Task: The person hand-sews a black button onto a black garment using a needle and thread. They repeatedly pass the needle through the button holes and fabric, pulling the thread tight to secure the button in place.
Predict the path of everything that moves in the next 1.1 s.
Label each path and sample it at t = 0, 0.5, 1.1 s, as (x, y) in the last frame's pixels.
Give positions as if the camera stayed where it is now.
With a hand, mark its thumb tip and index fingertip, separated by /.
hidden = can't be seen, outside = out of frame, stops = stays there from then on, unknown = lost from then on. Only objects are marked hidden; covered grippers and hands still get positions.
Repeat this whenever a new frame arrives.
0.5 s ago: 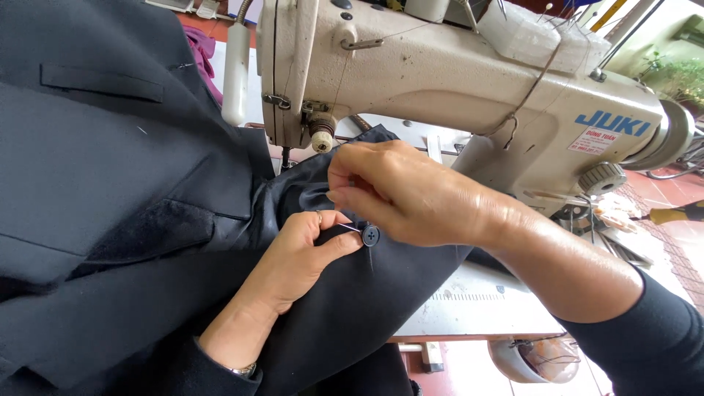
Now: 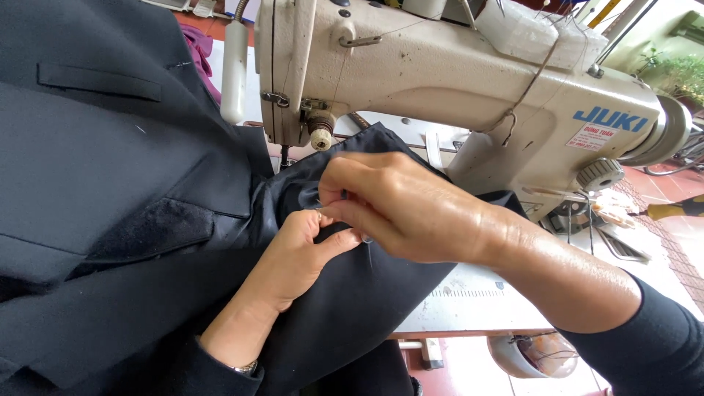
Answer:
black jacket: (187, 220) (220, 213) (410, 177)
black button: (366, 238) (399, 194) hidden
left hand: (359, 234)/(368, 245) (389, 189)/(396, 182) (379, 181)/(378, 184)
right hand: (330, 206)/(338, 215) (470, 114)/(478, 125) (472, 245)/(450, 228)

